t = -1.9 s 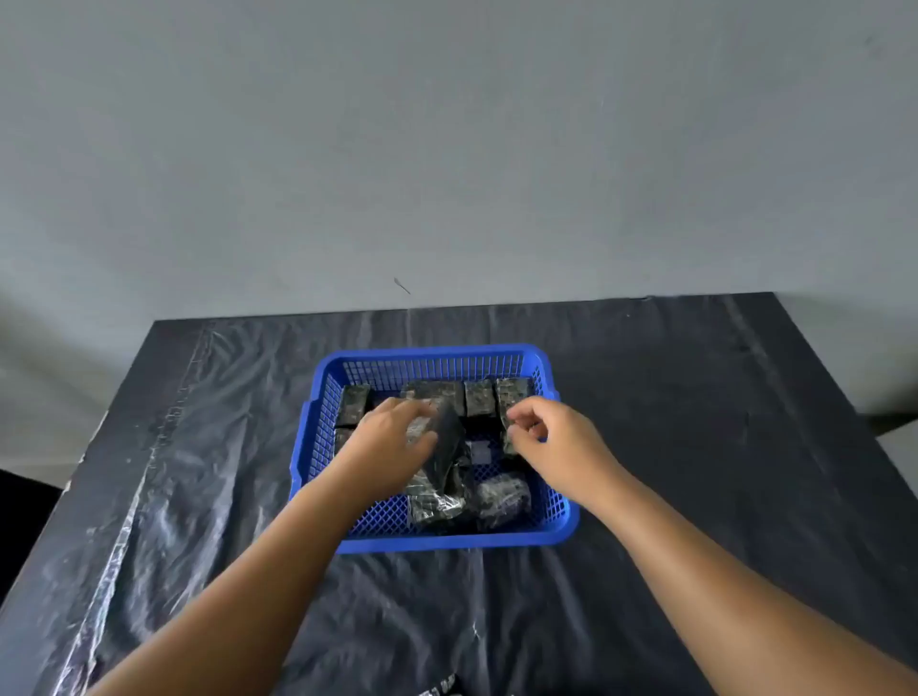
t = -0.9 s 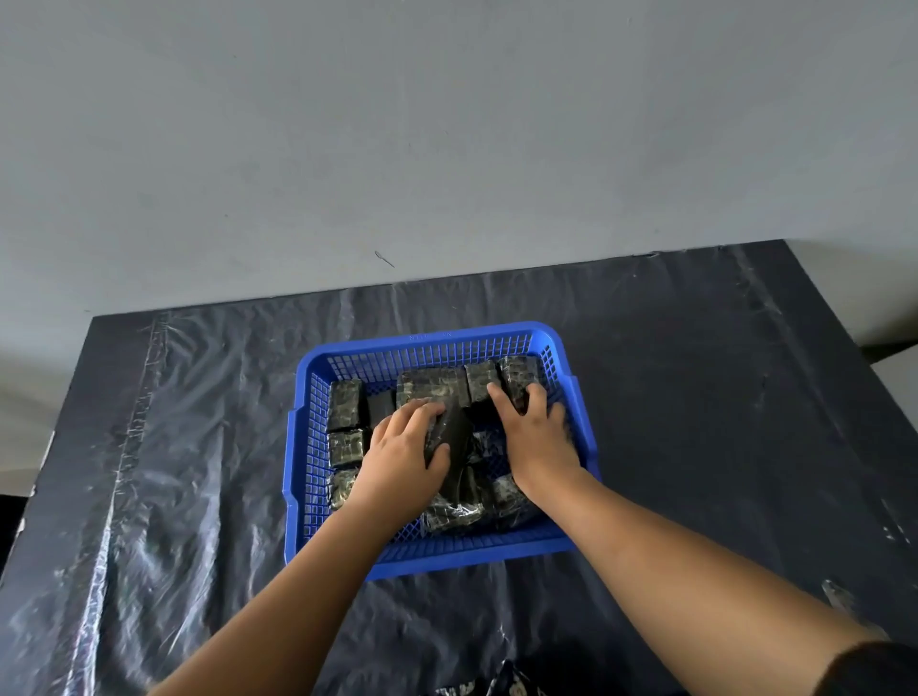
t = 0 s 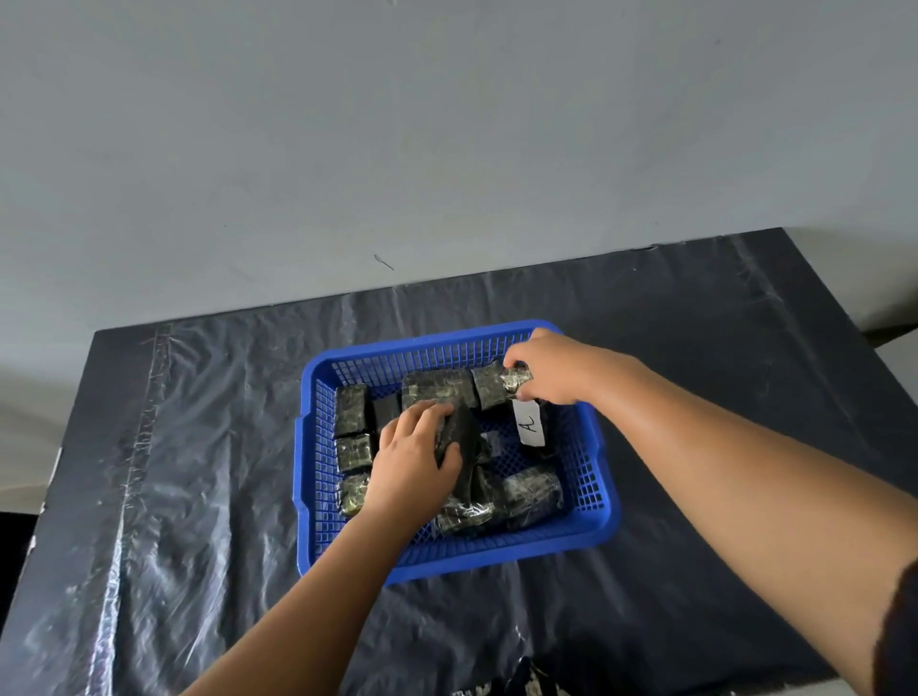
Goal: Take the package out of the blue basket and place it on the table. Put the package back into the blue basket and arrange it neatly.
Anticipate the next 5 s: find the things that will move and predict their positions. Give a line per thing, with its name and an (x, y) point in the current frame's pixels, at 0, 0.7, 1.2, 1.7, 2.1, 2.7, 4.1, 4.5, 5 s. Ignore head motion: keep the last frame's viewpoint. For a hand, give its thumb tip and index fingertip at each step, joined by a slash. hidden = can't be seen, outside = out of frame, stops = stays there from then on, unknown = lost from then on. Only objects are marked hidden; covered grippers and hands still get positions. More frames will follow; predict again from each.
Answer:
large dark green wrapped package: (458, 445) (449, 441) (343, 452) (214, 467) (228, 480) (234, 473) (212, 480) stops
medium green wrapped package labeled A: (470, 508) (470, 508) (470, 508) (470, 508) (470, 508) (470, 508) (389, 524) (370, 537) (368, 526)
left hand: (453, 441)/(447, 401) (462, 464)/(436, 401) (348, 466)/(293, 420) (187, 456)/(206, 462) (204, 482)/(224, 481) (174, 466)/(188, 479) (312, 440)/(317, 444) (307, 433)/(318, 464) (311, 434)/(318, 464)
right hand: (517, 388)/(507, 359) (507, 459)/(499, 453) (435, 505)/(424, 493) (341, 503)/(333, 492) (340, 515)/(336, 500) (359, 509)/(355, 499) (396, 540)/(408, 524) (380, 534)/(376, 513) (367, 531)/(375, 536)

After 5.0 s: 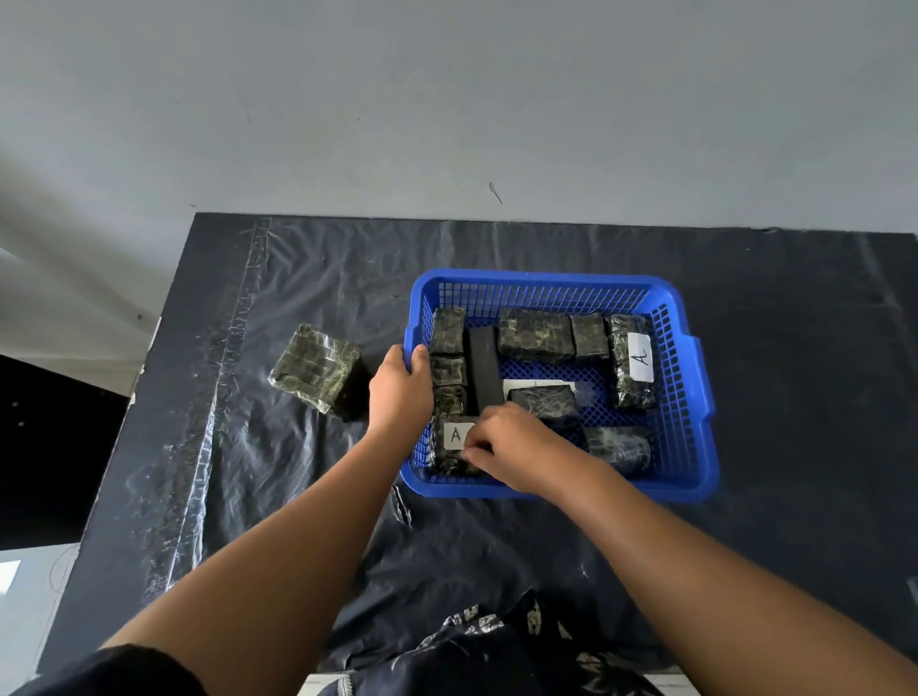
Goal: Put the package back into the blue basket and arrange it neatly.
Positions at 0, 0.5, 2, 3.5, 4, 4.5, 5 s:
clear-wrapped dark package labeled A: (545, 403) (518, 394) (542, 372) (555, 379) stops
long matte black package labeled A: (485, 367) (485, 367) (485, 367) (484, 346) (481, 349) (485, 363) (485, 363)
left hand: (416, 345)/(418, 376) (418, 349)/(417, 376) (420, 359)/(423, 371) (420, 354)/(422, 372) (420, 355)/(422, 372) (435, 355)/(420, 310) (458, 338)/(461, 300)
right hand: (460, 447)/(463, 454) (510, 402)/(508, 395) (500, 389)/(513, 405) (473, 395)/(489, 371) (463, 397)/(474, 364) (548, 366)/(541, 348) (663, 354)/(657, 344)

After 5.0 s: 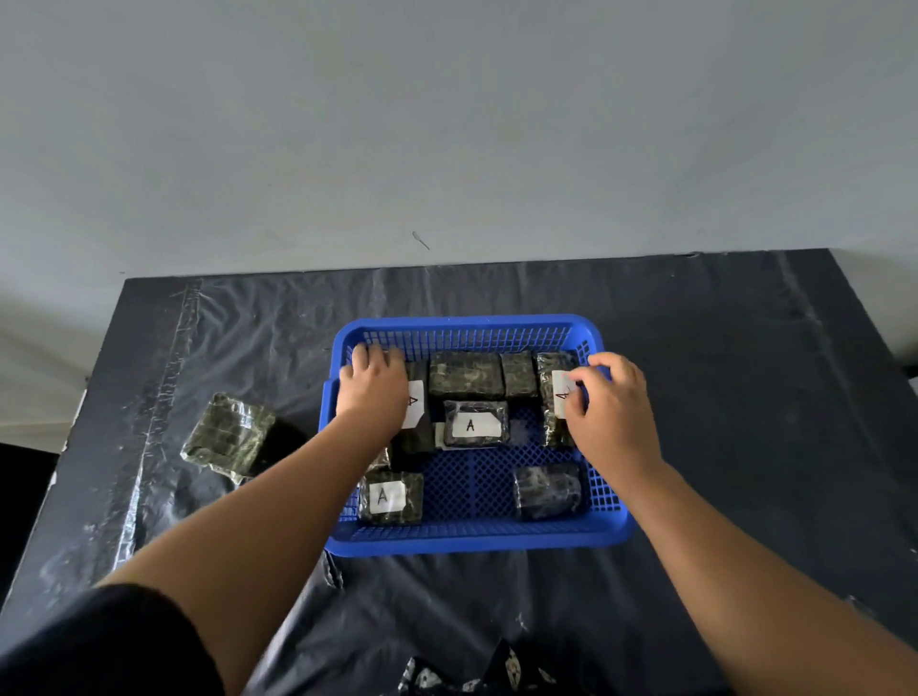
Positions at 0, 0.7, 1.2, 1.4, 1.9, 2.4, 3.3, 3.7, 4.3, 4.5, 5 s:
small wrapped cube package labeled A: (381, 426) (381, 426) (381, 426) (381, 426) (381, 426) (380, 420) (377, 409) (384, 407) (383, 421) stops
left hand: (385, 390)/(388, 350) (377, 379)/(387, 359) (367, 385)/(380, 355) (381, 404)/(382, 378) (359, 398)/(374, 391) (370, 426)/(386, 409) (383, 428)/(375, 381) (396, 436)/(372, 408) (377, 429)/(377, 423) (370, 429)/(380, 425) (365, 453)/(377, 444)
right hand: (581, 394)/(576, 384) (599, 395)/(613, 355) stops

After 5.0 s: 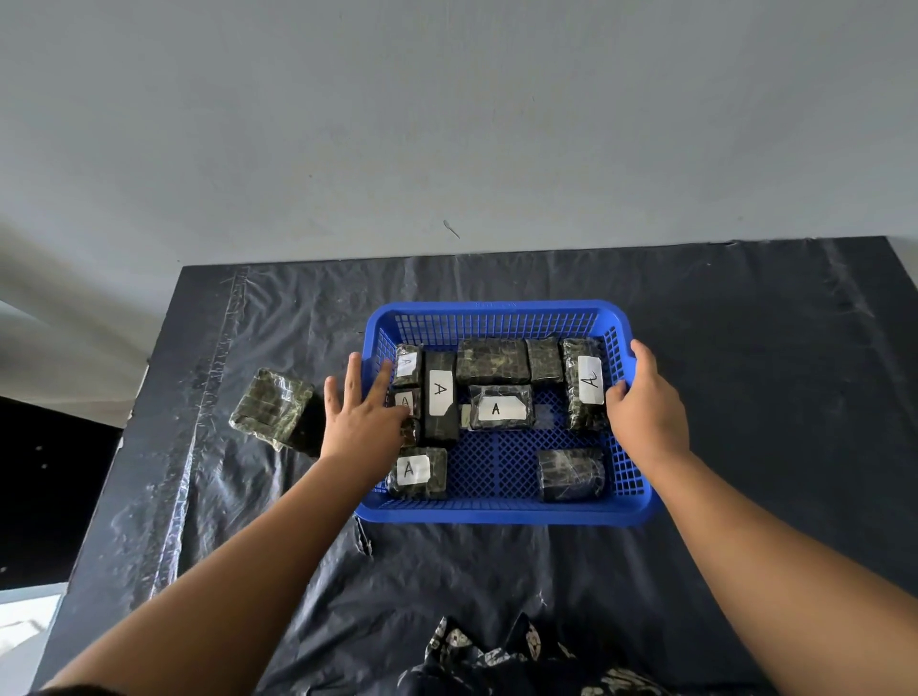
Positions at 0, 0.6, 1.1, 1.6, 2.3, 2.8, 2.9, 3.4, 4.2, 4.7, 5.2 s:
small wrapped cube package labeled A: (407, 432) (411, 425) (418, 418) (415, 410) (417, 424) hidden hidden hidden hidden (403, 434) (403, 434)
left hand: (395, 430)/(407, 422) (381, 425)/(397, 414) (425, 434)/(417, 376) (436, 411)/(432, 398) (414, 439)/(430, 400) (399, 438)/(414, 420) (399, 434)/(415, 415) (411, 428)/(418, 416) (469, 385)/(485, 343) (472, 345)/(478, 330) (480, 363)/(474, 333)

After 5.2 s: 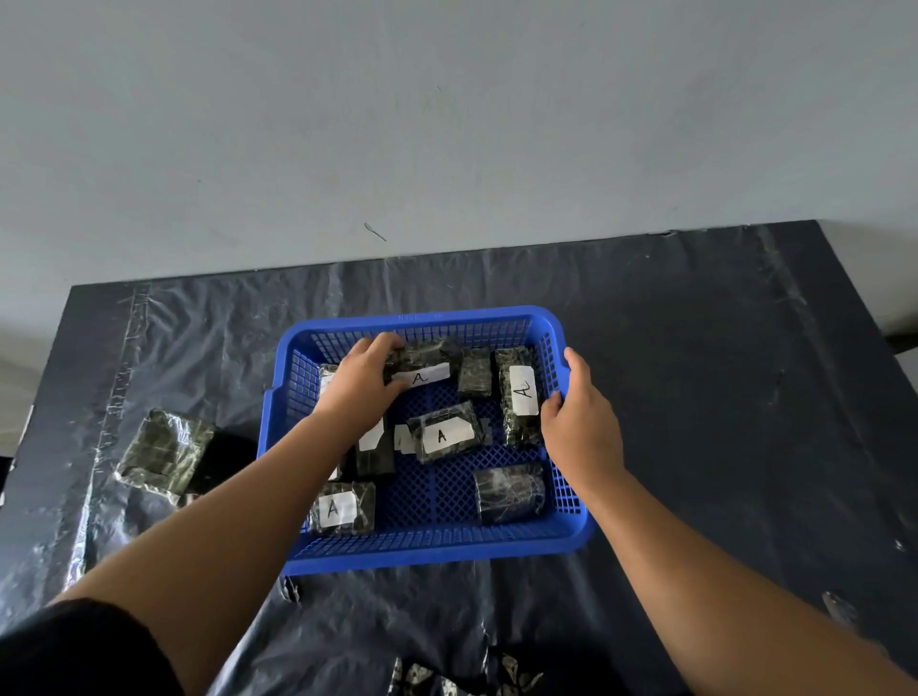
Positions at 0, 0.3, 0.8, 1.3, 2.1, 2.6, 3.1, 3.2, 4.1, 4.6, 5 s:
clear-wrapped dark package labeled A: (446, 432) (446, 432) (446, 432) (446, 432) (446, 432) (446, 432) (446, 432) (446, 432) (417, 428) stops
rounded gray-black wrapped package labeled A: (509, 492) (509, 492) (509, 492) (509, 492) (509, 492) (509, 492) (509, 492) (509, 492) (509, 492) (498, 493) (432, 478)
left hand: (410, 380)/(402, 347) (401, 364)/(401, 339) (419, 399)/(407, 345) (387, 381)/(374, 348) (293, 379)/(293, 383) stops
right hand: (559, 393)/(572, 349) (559, 392)/(572, 349) (560, 392)/(572, 350) (549, 406)/(570, 353) (489, 399)/(464, 341) (473, 393)/(474, 353) (480, 347)/(475, 332) (485, 355)/(475, 336) (447, 446)/(423, 415) (507, 498)/(496, 467) (438, 487)/(430, 467)

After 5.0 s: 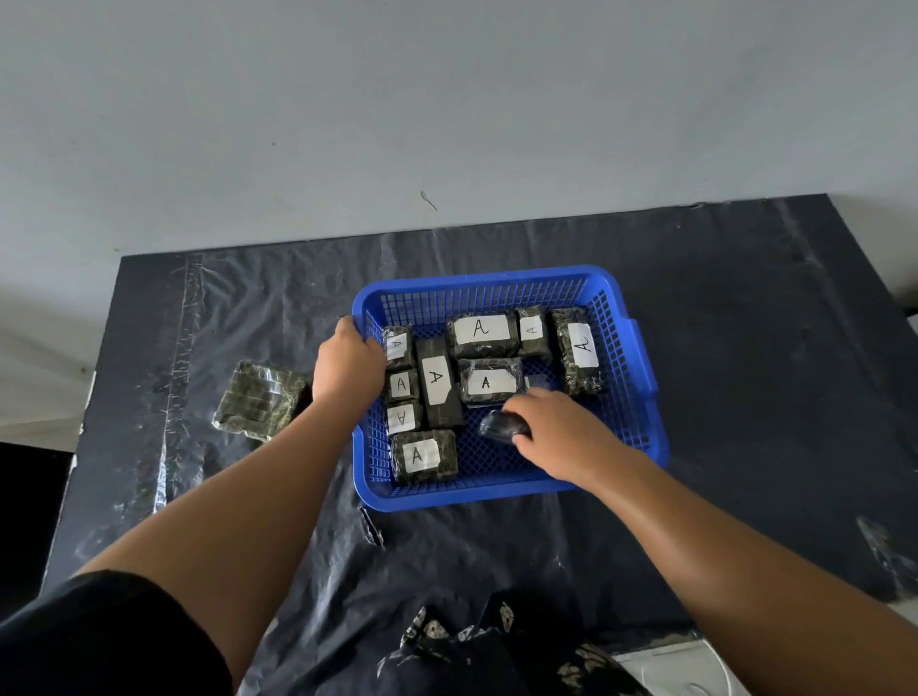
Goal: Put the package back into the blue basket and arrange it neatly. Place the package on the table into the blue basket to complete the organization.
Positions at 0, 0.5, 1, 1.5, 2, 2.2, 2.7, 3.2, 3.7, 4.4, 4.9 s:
large dark green wrapped package: (260, 400) (260, 400) (260, 400) (260, 400) (244, 403) (250, 398) (307, 352) (520, 361) (575, 383) (563, 426) (590, 429)
rounded gray-black wrapped package labeled A: (505, 426) (492, 451) (483, 452) hidden hidden hidden (488, 453) stops
left hand: (365, 339)/(368, 341) (364, 338)/(367, 340) (374, 339)/(371, 338) (209, 465)/(199, 445) (291, 495)/(247, 462) (291, 495)/(249, 462) (295, 422)/(299, 422) (385, 378)/(370, 338) (376, 379)/(363, 338) stops
right hand: (515, 432)/(504, 415) (495, 452)/(492, 422) (475, 427)/(473, 404) (345, 396)/(341, 377) (233, 444)/(223, 377) (239, 432)/(225, 382) (295, 369)/(312, 315) (558, 346)/(558, 369) (576, 426)/(571, 386) (575, 466)/(581, 356) (575, 441)/(590, 365)

